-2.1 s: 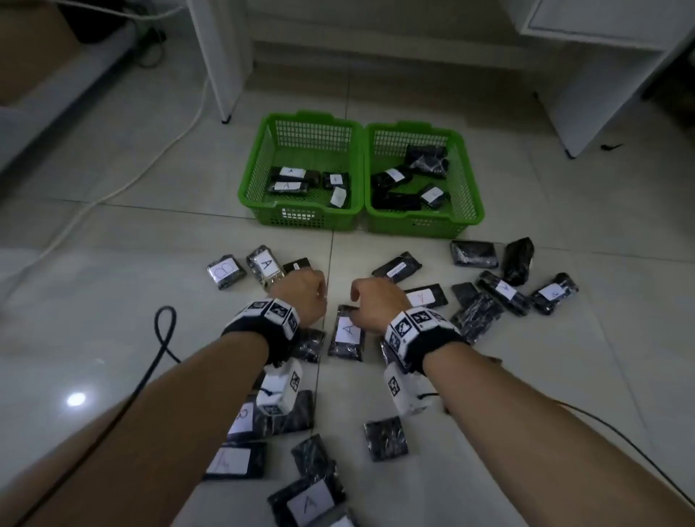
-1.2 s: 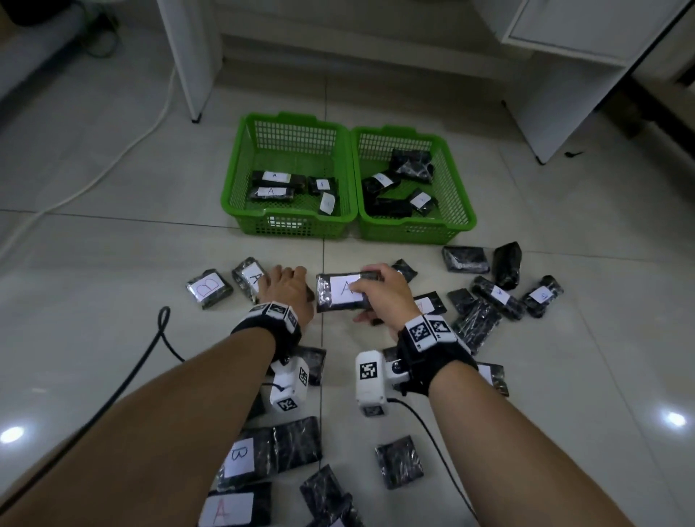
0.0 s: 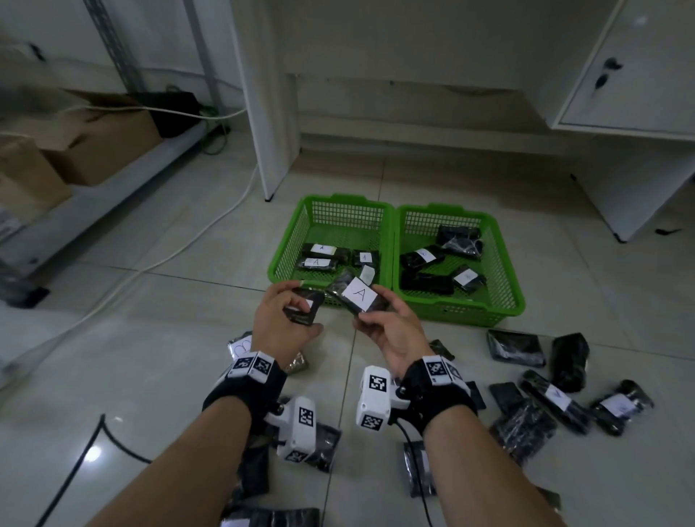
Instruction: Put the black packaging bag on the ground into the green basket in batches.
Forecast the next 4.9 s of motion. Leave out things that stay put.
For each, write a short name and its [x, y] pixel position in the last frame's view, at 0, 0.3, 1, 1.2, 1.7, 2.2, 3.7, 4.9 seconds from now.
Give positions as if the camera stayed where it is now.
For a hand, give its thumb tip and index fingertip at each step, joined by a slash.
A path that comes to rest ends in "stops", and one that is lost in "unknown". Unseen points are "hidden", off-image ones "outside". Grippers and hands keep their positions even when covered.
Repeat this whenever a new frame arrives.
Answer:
black bag with A label: [357, 293] [371, 283] [361, 276] [363, 275] [360, 281] [360, 281] hidden hidden
small black bag with A label: [305, 306] [294, 281] [320, 268] hidden hidden hidden hidden hidden
shiny dark bag with A label: [245, 348] [245, 348] [265, 347] [270, 347] [280, 347] [292, 322] [368, 261] [368, 261]
small black bag with blue A label: [406, 391] [406, 391] [406, 391] [406, 391] [406, 391] [406, 391] [406, 391] [365, 326]
black bag with red A label: [457, 398] [457, 398] [457, 398] [457, 398] [457, 398] [457, 398] [457, 398] [421, 331]
left hand: [317, 329]/[305, 316] [308, 304]/[292, 267] [328, 277]/[312, 270] [325, 277]/[315, 284] [210, 366]/[212, 358] [251, 371]/[237, 338] [370, 328]/[370, 289] [359, 339]/[352, 317]
right hand: [361, 323]/[371, 291] [370, 311]/[388, 278] [361, 279]/[370, 281] [357, 290]/[363, 284] [282, 363]/[303, 352] [292, 344]/[308, 326] [418, 290]/[425, 300] [426, 353]/[428, 322]

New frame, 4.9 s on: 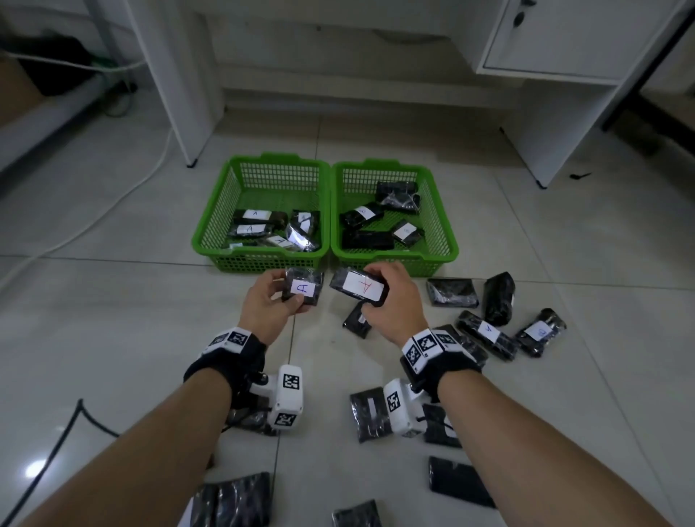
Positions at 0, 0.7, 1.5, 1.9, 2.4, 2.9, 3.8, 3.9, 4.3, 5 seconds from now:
black bag with red A label: [361, 286] [300, 233] [276, 243] [276, 243] [276, 243] [276, 243] hidden hidden hidden hidden
slim black bag with red A label: [358, 319] [366, 314] [375, 308] [382, 299] [338, 287] [307, 254] [278, 236] stops
wide black bag with B label: [452, 292] [452, 292] [461, 292] [443, 290] [394, 302] [375, 273] [373, 242] stops
rounded black bag with B label: [540, 331] [540, 331] [540, 331] [540, 331] [540, 331] [540, 331] [540, 331] [540, 331] [541, 320] [543, 300]
left hand: [297, 300]/[288, 279] [248, 244]/[241, 249] [377, 315]/[364, 300] [376, 310]/[371, 299] [335, 302]/[338, 282] [302, 266]/[305, 247] [347, 220]/[340, 216] [381, 220]/[373, 218] [463, 288]/[457, 284] [488, 308]/[482, 301]
right hand: [365, 306]/[366, 275] [302, 238]/[308, 233] [428, 305]/[437, 297] [427, 312]/[438, 284] [410, 292]/[404, 290] [394, 277]/[387, 256] [388, 219]/[401, 225] [417, 209]/[431, 220] [524, 308]/[528, 304] [518, 317]/[535, 296]

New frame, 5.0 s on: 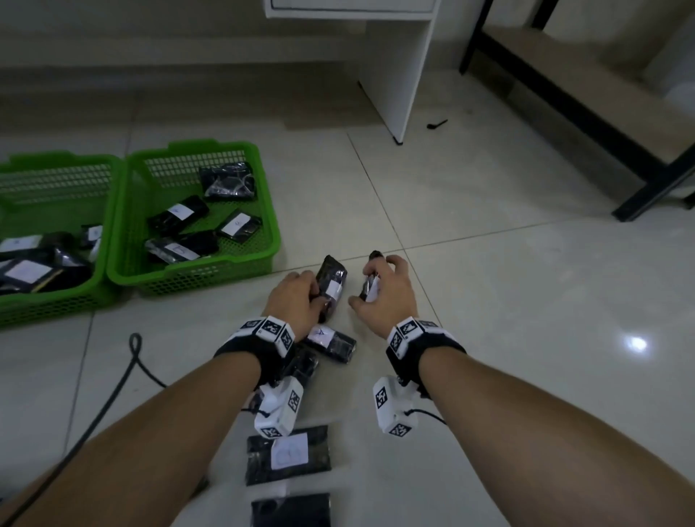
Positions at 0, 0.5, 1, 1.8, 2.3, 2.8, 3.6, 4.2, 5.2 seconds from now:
thick black bag with white label: [330, 284] [314, 278] [202, 228] [151, 234] [171, 242] [201, 233] [201, 233] [201, 233] hidden
rounded black bag with B label: [371, 278] [354, 268] [286, 229] [229, 244] [235, 246] [235, 246] [235, 246] [235, 246] hidden
square black bag with A label: [182, 469] [182, 469] [182, 469] [182, 469] [182, 469] [182, 469] [178, 481] [96, 369] outside
large black bag with B label: [303, 367] [303, 367] [303, 367] [303, 367] [303, 367] [303, 367] [237, 359] [171, 329] [64, 254]
left hand: [321, 299]/[315, 292] [319, 307]/[303, 277] [180, 265]/[160, 230] [136, 263]/[126, 233] [150, 273]/[159, 234] [176, 306]/[189, 292] [179, 506]/[175, 449] [96, 396]/[61, 387] outside
right hand: [349, 304]/[364, 275] [359, 296]/[364, 260] [289, 251]/[301, 218] [236, 243]/[234, 233] [222, 260]/[238, 246] [296, 391]/[262, 347] [244, 377]/[251, 363] [192, 333]/[180, 318] [86, 271]/[70, 235]

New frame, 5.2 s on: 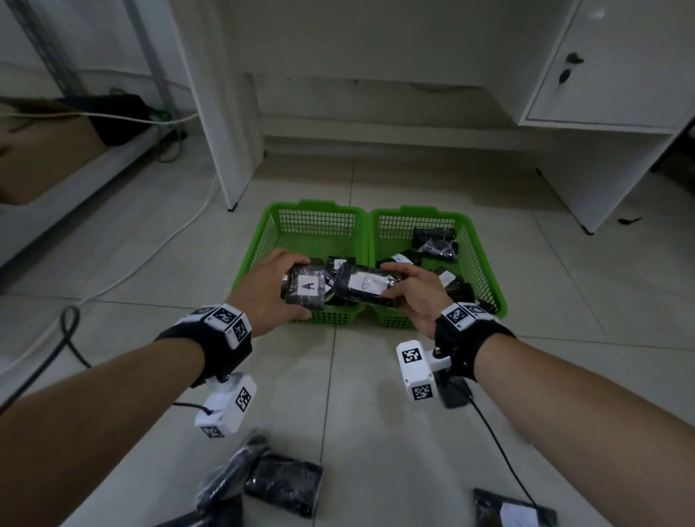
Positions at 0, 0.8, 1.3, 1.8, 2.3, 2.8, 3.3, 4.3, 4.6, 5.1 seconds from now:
square black bag with A label: [307, 286] [336, 288] stops
large black bag with B label: [368, 285] [402, 289] stops
long shiny black bag with B label: outside outside outside outside outside [183, 482] [157, 453] [290, 315] [378, 280] [404, 277]
narrow shiny black bag with B label: [231, 469] [231, 469] [231, 469] [222, 476] [221, 479] [222, 485] [235, 445] [395, 312] [468, 283] [456, 281]
left hand: [312, 318]/[306, 265] [339, 304]/[331, 278] [226, 381]/[222, 372] outside/[179, 518] outside/[186, 522] outside/[170, 510] [141, 451]/[169, 439] [300, 319]/[292, 291] [387, 295]/[377, 266] [405, 286]/[395, 282]
right hand: [385, 302]/[379, 272] [396, 306]/[413, 288] [261, 415]/[266, 380] [256, 509]/[248, 450] [234, 517]/[220, 467] [229, 502]/[217, 477] [241, 466]/[239, 438] [394, 328]/[419, 313] [469, 300]/[478, 286] [460, 284]/[465, 283]

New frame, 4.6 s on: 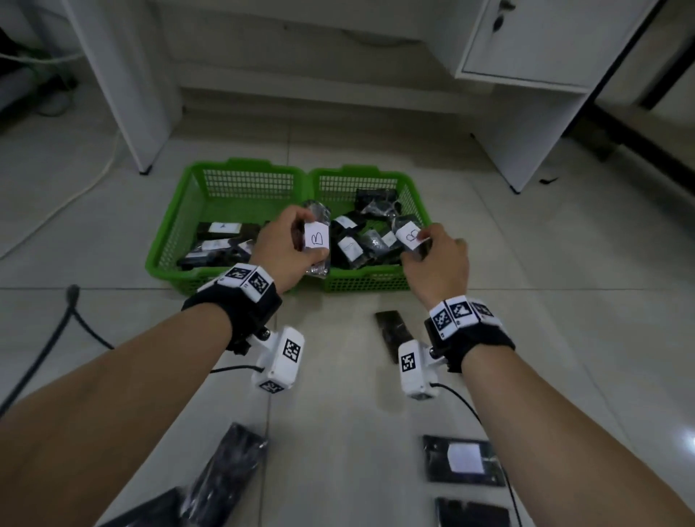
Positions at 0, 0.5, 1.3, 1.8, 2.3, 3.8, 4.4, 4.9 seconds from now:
long shiny black bag with B label: [316, 238] [341, 240] hidden hidden hidden hidden hidden hidden
narrow shiny black bag with B label: [409, 235] [398, 238] [390, 248] [390, 248] [390, 248] hidden hidden hidden
wide black bag with small A label: [152, 513] [152, 513] [152, 513] outside [122, 422] [225, 253] [220, 259] [220, 259]
glossy black bag with B label: [226, 475] [226, 475] [226, 475] [213, 477] [233, 411] [342, 238] [336, 245] [336, 245]
left hand: [326, 253]/[313, 222] [347, 247]/[337, 244] [155, 435]/[152, 425] outside/[125, 514] [111, 425]/[134, 437] [230, 255]/[208, 249] [198, 412]/[201, 406] outside
right hand: [411, 254]/[420, 239] [402, 241]/[407, 240] [211, 409]/[199, 389] [218, 512]/[194, 469] [236, 421]/[225, 409] [336, 261]/[347, 238] [236, 385]/[234, 353] outside

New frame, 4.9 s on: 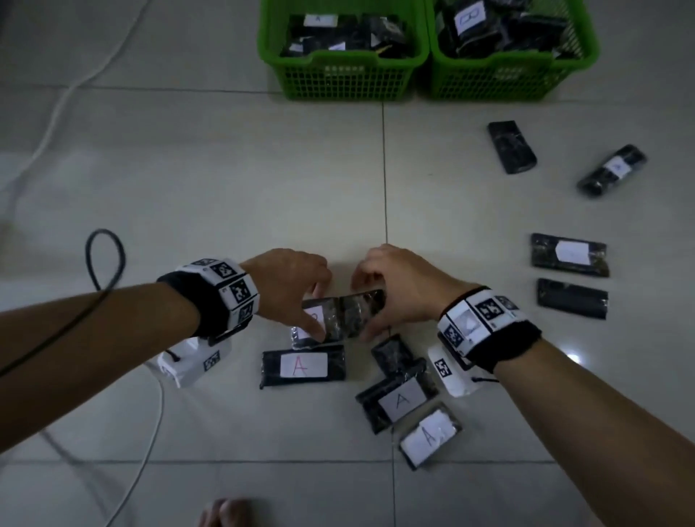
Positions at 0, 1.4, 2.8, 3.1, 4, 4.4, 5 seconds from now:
square black bag with B label: [315, 323] [351, 245] [332, 158] [325, 119] [382, 22] outside hidden
square glossy black bag with A label: [362, 312] [391, 322] [404, 190] [401, 151] [404, 16] stops
tiny black bag with A label: [392, 354] hidden [378, 180] [372, 133] hidden hidden hidden
left hand: [327, 341]/[318, 299] [339, 252]/[351, 235] [364, 189]/[359, 167] [363, 150]/[354, 133] [390, 27]/[375, 2] [488, 20]/[472, 4] [498, 111]/[495, 104]
right hand: [363, 341]/[358, 294] [385, 345]/[398, 321] [429, 165]/[421, 178] [415, 152]/[411, 152] outside outside [585, 80]/[583, 80]

